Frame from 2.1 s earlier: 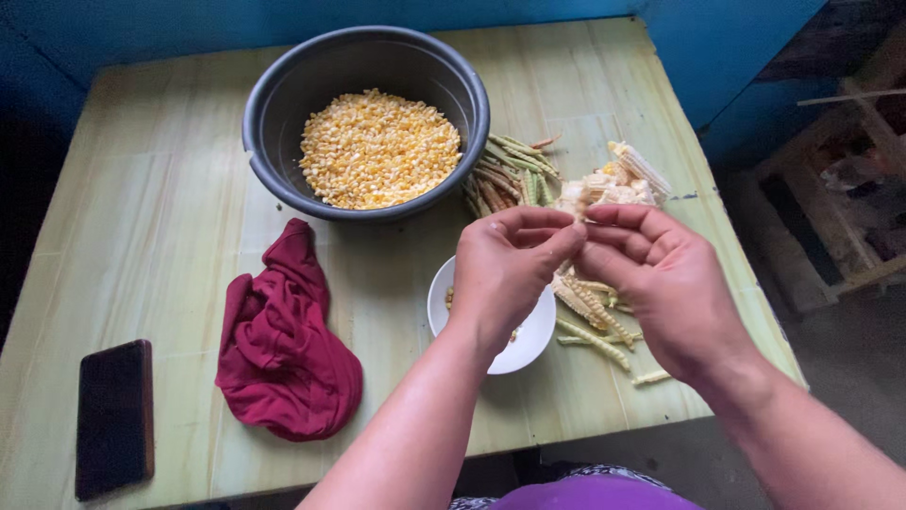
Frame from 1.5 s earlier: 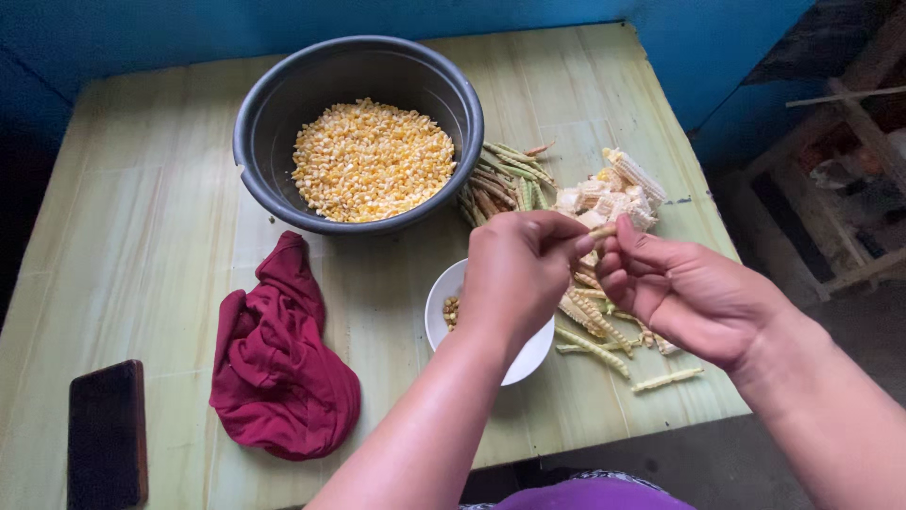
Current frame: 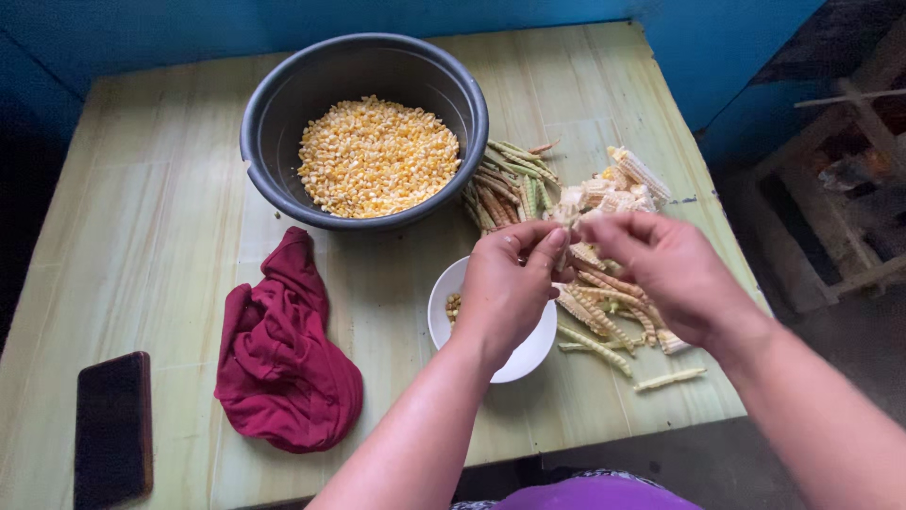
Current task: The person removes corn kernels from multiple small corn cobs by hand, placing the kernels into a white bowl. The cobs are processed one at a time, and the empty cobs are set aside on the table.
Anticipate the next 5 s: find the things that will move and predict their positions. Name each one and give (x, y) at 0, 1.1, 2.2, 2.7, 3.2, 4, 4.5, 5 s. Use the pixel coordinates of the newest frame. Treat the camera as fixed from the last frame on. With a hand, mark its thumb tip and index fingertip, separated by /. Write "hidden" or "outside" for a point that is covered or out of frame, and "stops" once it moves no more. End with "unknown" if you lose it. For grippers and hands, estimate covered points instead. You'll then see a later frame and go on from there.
short tan bean pod: (562, 255) (536, 284) (515, 302) (520, 301) (524, 293) (519, 279) (516, 280) (530, 284)
left hand: (563, 235)/(575, 240) (519, 267)/(521, 274) (503, 293)/(506, 294) (506, 291)/(513, 296) (521, 299)/(513, 301) (525, 294)/(518, 295) stops
right hand: (601, 233)/(590, 242) (546, 258)/(533, 267) (524, 306)/(518, 313) (538, 301)/(529, 310) (539, 291)/(530, 299) (609, 277)/(602, 275) (532, 289)/(525, 290) (538, 296)/(532, 292)

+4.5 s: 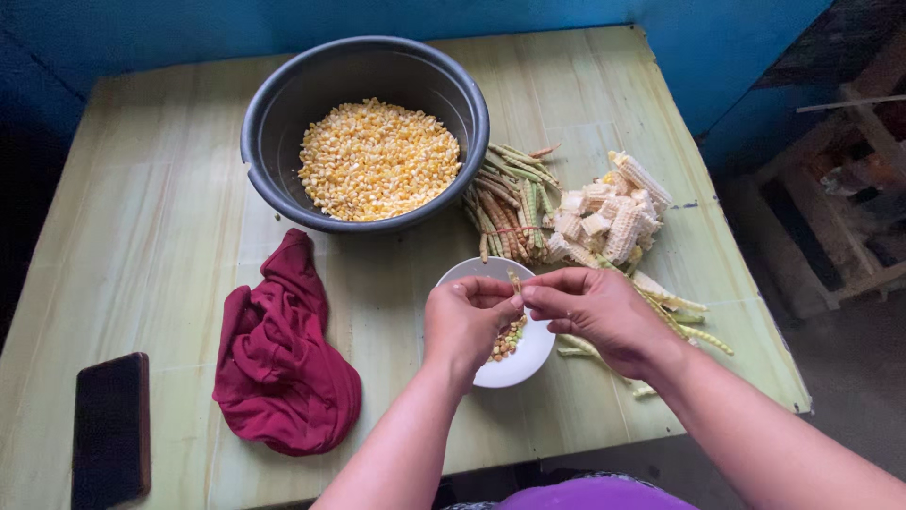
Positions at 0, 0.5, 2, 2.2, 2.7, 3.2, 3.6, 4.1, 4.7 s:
short tan bean pod: (515, 283) (529, 287) (510, 313) (506, 310) (504, 326) (491, 321) (484, 308) (503, 300) (487, 316)
left hand: (521, 297)/(513, 294) (523, 297)/(516, 297) (501, 308)/(501, 308) (506, 323)/(499, 317) (491, 323)/(485, 314) (483, 326)/(472, 312) (486, 320)/(469, 305) (505, 320)/(489, 307) (487, 328)/(480, 318)
right hand: (531, 293)/(524, 294) (537, 300)/(530, 296) (527, 306)/(525, 309) (524, 314)/(520, 318) (519, 315)/(516, 320) (506, 315)/(502, 320) (506, 314)/(501, 315) (520, 311)/(526, 295) (500, 332)/(494, 317)

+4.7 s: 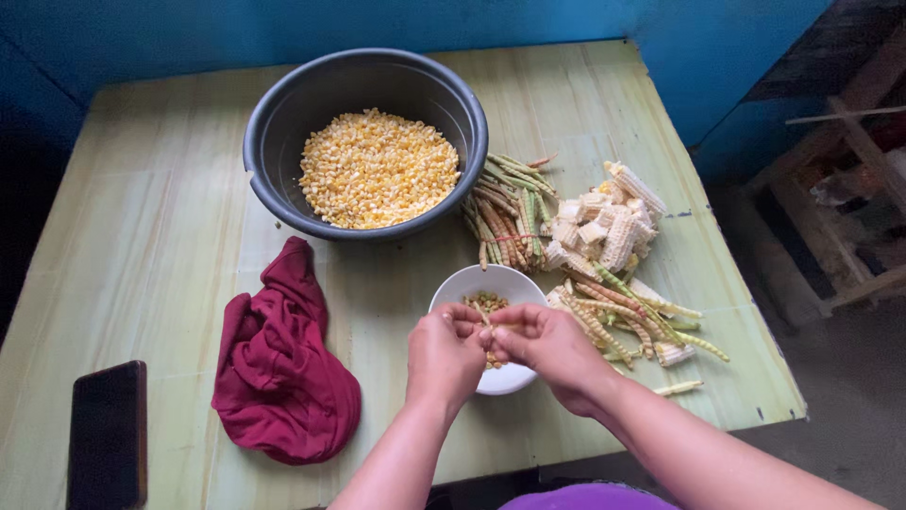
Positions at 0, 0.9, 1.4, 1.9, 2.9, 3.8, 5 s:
long pale green bean pod: hidden hidden hidden (534, 200) (606, 186) (580, 252) (585, 288)
left hand: (483, 331)/(476, 321) (470, 321)/(451, 294) (480, 321)/(471, 302) (482, 323)/(481, 307) (560, 231)/(541, 203) (592, 203)/(603, 207) (596, 229)/(604, 221)
right hand: (496, 335)/(491, 319) (589, 295)/(582, 287) (563, 230)/(564, 220) (538, 214)/(547, 205) (668, 214)/(647, 236) (628, 181)/(606, 172) (615, 215)/(603, 213)

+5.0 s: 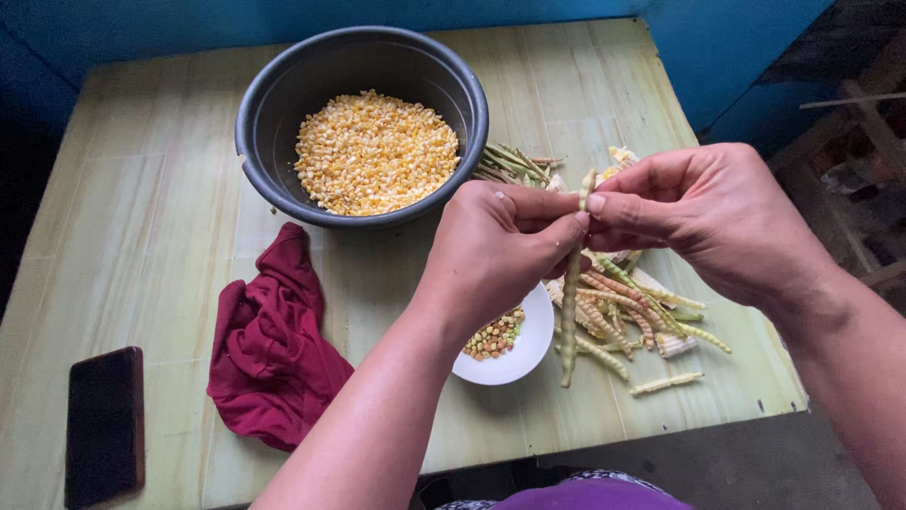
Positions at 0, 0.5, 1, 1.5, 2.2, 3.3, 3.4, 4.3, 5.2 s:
long pale green bean pod: (573, 276) (571, 291) (592, 274) (628, 274) (595, 244) (538, 307) (539, 308) (529, 328) (585, 327)
left hand: (585, 218)/(593, 210) (579, 238)/(578, 227) (574, 233)/(570, 223) (576, 210)/(577, 215) (583, 215)/(581, 215) (548, 270)/(537, 269) (549, 271)/(536, 274) (533, 288)/(519, 280) (561, 252)/(550, 260)
right hand: (605, 204)/(595, 202) (606, 221)/(595, 217) (605, 217)/(587, 216) (596, 219)/(582, 212) (592, 222)/(578, 212) (558, 267)/(559, 258) (561, 266)/(557, 257) (541, 277)/(536, 269) (571, 235)/(561, 237)

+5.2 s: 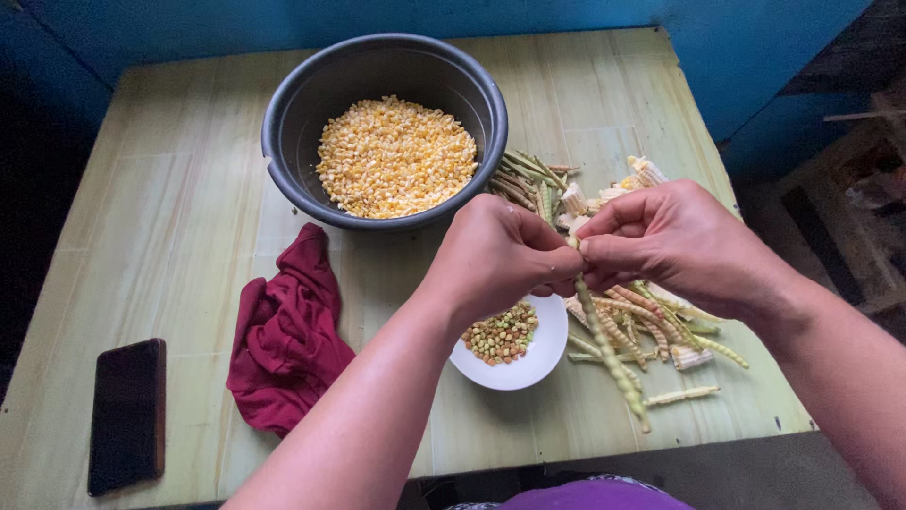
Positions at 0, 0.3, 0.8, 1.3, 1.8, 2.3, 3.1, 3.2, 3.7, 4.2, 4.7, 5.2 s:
long pale green bean pod: (600, 334) (614, 324) (550, 359) (544, 373) (541, 365) (539, 364) (524, 374) (523, 373) (527, 362) (524, 362) (521, 366) (517, 354)
left hand: (578, 259)/(567, 267) (576, 249)/(575, 256) (534, 298)/(525, 302) (508, 327)/(504, 324) (515, 327)/(513, 318) (513, 330)/(505, 326) (510, 336)/(503, 314) (508, 334)/(502, 314) (514, 341)/(505, 324) (513, 335)/(500, 313) (511, 343)/(497, 318) (506, 345)/(493, 329)
right hand: (588, 243)/(578, 245) (597, 238)/(583, 239) (543, 304)/(532, 297) (523, 315)/(523, 318) (523, 313)/(524, 315) (521, 323)/(521, 326) (517, 324)/(522, 330) (518, 328)/(522, 331) (525, 322)/(528, 325) (523, 325)/(525, 331) (528, 337)/(524, 342) (523, 339)/(518, 344)

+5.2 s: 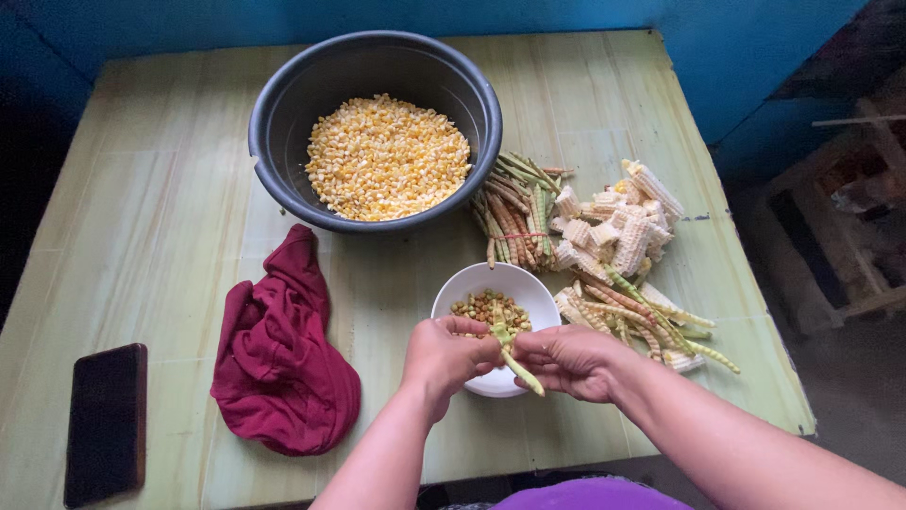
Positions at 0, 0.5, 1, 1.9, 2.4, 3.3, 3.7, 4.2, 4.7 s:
long pale green bean pod: (510, 358) (509, 358) (508, 352) (508, 342) (508, 342) (512, 344) (510, 349) (504, 346) (508, 339)
left hand: (499, 350)/(485, 333) (503, 358)/(488, 338) (505, 345)/(486, 322) (506, 346)/(492, 340) (508, 346)/(492, 337) (508, 359)/(488, 343) (509, 353)/(492, 343) (515, 364)/(489, 338) (510, 355)/(477, 335)
right hand: (516, 343)/(510, 348) (510, 343)/(513, 347) (518, 337)/(515, 348) (517, 337)/(515, 344) (518, 336)/(517, 345) (522, 349)/(522, 358) (516, 345)/(520, 355) (517, 361)/(517, 368) (521, 352)/(518, 360)

